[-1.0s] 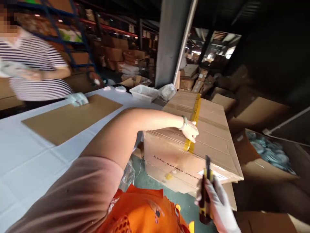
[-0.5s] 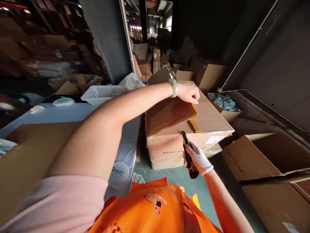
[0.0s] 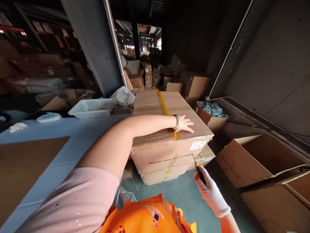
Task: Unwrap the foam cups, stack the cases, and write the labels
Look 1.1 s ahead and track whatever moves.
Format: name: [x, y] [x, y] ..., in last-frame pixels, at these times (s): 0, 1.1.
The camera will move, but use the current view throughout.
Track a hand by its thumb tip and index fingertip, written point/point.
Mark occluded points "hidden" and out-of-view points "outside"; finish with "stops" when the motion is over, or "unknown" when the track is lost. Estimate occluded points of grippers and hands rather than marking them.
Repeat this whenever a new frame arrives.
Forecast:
yellow and black utility knife: [200, 173] [179, 147]
right hand: [195, 173]/[194, 166] [180, 154]/[182, 145]

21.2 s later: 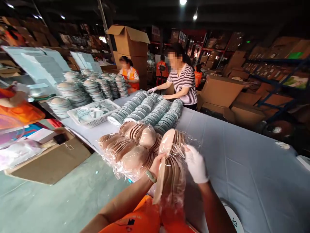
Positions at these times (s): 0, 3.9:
left hand: [170, 153]/[175, 158] [173, 170]/[176, 163]

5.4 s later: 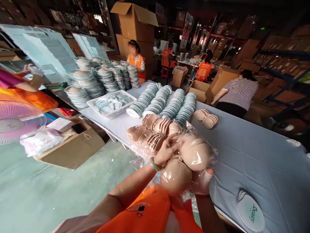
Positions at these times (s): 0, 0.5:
clear plastic bag: [185, 162] [167, 154]
left hand: [184, 146]/[180, 134] [154, 131]/[149, 141]

